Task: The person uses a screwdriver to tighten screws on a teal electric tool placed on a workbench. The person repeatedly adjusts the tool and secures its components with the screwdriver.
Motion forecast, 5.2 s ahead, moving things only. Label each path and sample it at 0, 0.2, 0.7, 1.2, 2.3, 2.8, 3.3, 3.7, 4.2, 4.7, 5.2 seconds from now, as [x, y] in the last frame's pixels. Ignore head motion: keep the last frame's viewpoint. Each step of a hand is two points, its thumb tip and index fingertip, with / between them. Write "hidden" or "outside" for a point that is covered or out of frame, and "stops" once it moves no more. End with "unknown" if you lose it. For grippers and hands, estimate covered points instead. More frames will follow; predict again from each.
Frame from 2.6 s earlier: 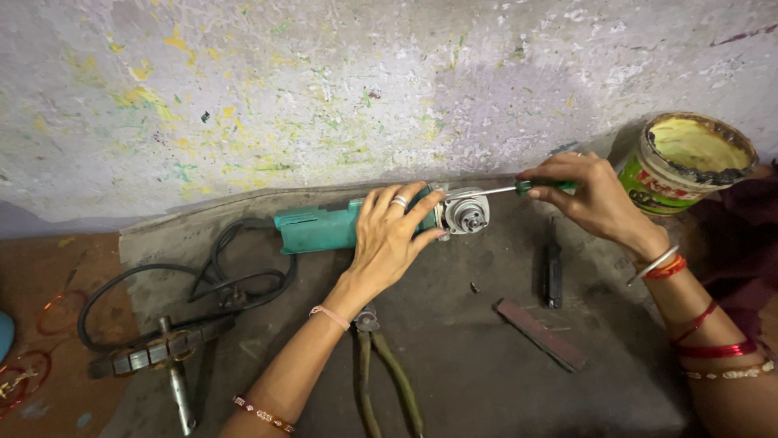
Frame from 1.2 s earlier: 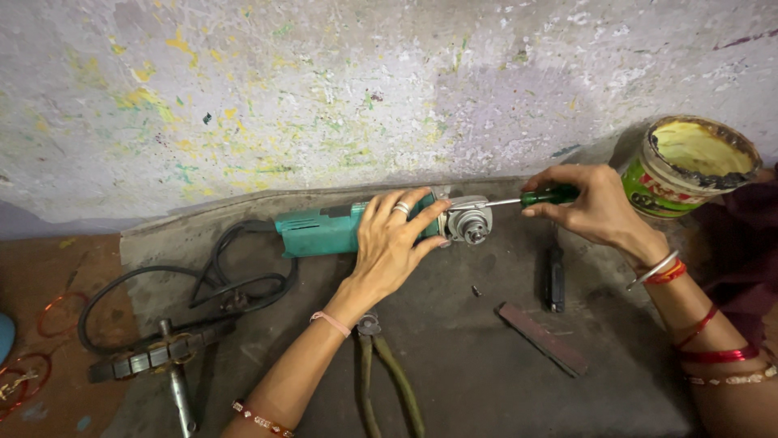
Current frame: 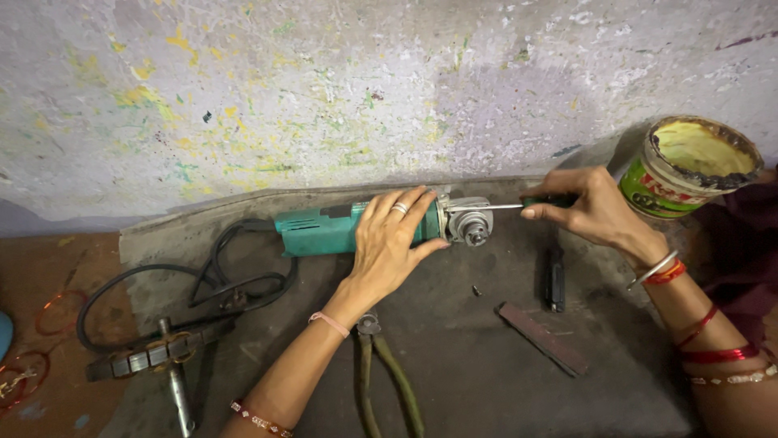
green-handled screwdriver: [521, 204] [521, 207] [521, 207] [520, 204] [519, 210] [520, 211] [520, 210] [524, 217] [528, 211] [526, 221] [529, 220]
left hand: [445, 243]/[430, 191] [445, 243]/[431, 193] [446, 242]/[433, 194] [445, 244]/[433, 194] [449, 256]/[442, 191] [446, 255]/[441, 194] stops
right hand: [528, 217]/[525, 194] [527, 226]/[530, 195] [530, 216]/[527, 199] [527, 220]/[522, 193] [525, 220]/[521, 201] [523, 226]/[526, 202] [524, 223]/[527, 197] [510, 224]/[504, 213] [498, 221]/[495, 207] [499, 227]/[492, 211] [508, 229]/[496, 217]

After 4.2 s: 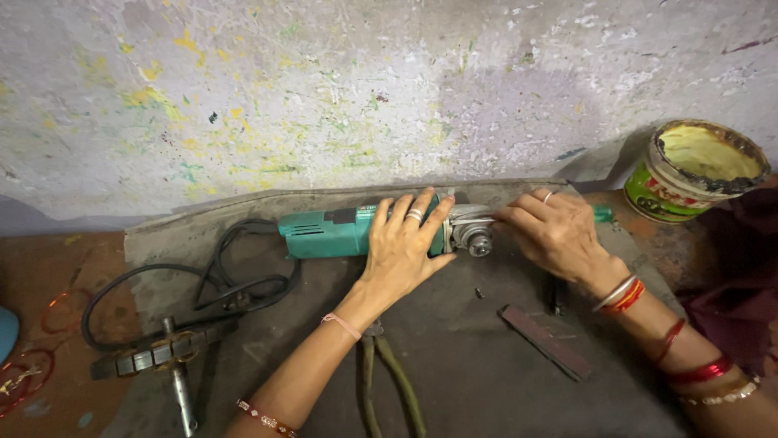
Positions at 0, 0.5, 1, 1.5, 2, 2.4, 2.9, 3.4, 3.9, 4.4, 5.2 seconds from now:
green-handled screwdriver: [532, 215] [530, 226] [533, 224] [533, 234] [541, 224] [540, 196] [517, 188] [528, 190] [524, 196] stops
left hand: [451, 258]/[450, 198] [453, 258]/[451, 196] [452, 261]/[451, 199] [452, 261]/[453, 199] [452, 261]/[451, 199] [452, 262]/[451, 200] [451, 264]/[440, 203] [451, 239]/[434, 190] [452, 241]/[437, 189] stops
right hand: [503, 225]/[500, 211] [503, 231]/[496, 216] [512, 233]/[500, 221] [500, 233]/[497, 225] [509, 221]/[506, 212] [547, 170]/[546, 169] [521, 209]/[524, 178] [544, 201]/[539, 182] [539, 203]/[533, 188] [542, 190]/[540, 190] [542, 192]/[543, 195]

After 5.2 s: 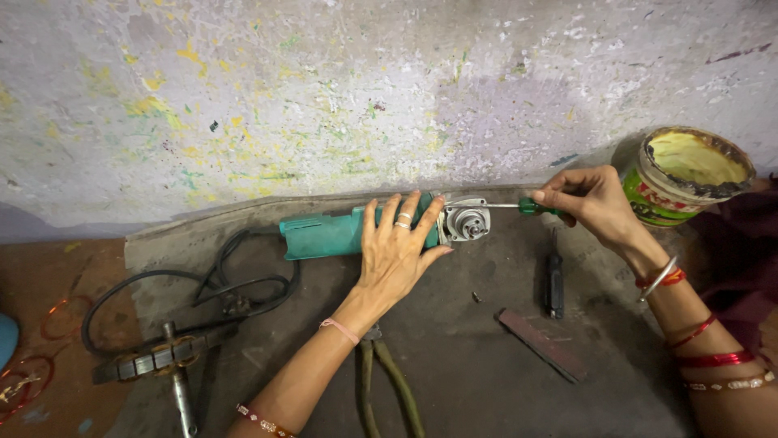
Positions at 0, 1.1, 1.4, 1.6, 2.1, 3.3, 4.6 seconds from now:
right hand: [537, 197]/[538, 200] [536, 206]/[537, 203] stops

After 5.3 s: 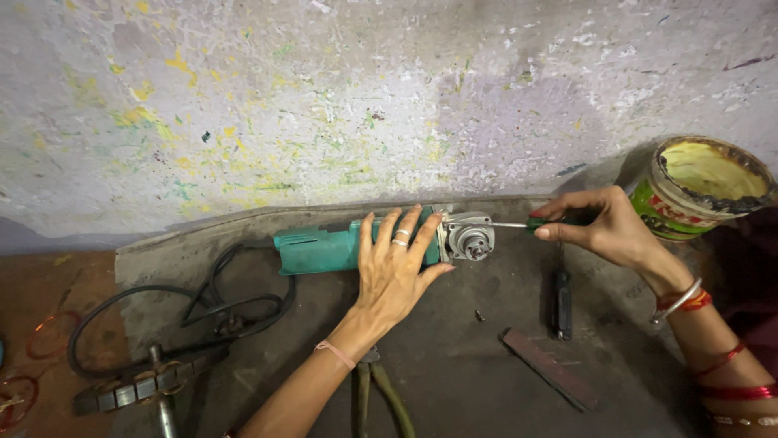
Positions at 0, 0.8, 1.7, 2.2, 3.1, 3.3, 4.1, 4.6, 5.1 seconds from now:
right hand: [541, 235]/[535, 216] [544, 240]/[537, 216] [539, 231]/[534, 206] [534, 231]/[528, 204] [531, 239]/[531, 214] [531, 239]/[531, 216] [529, 225]/[533, 199] [523, 229]/[536, 209] [524, 234]/[528, 211]

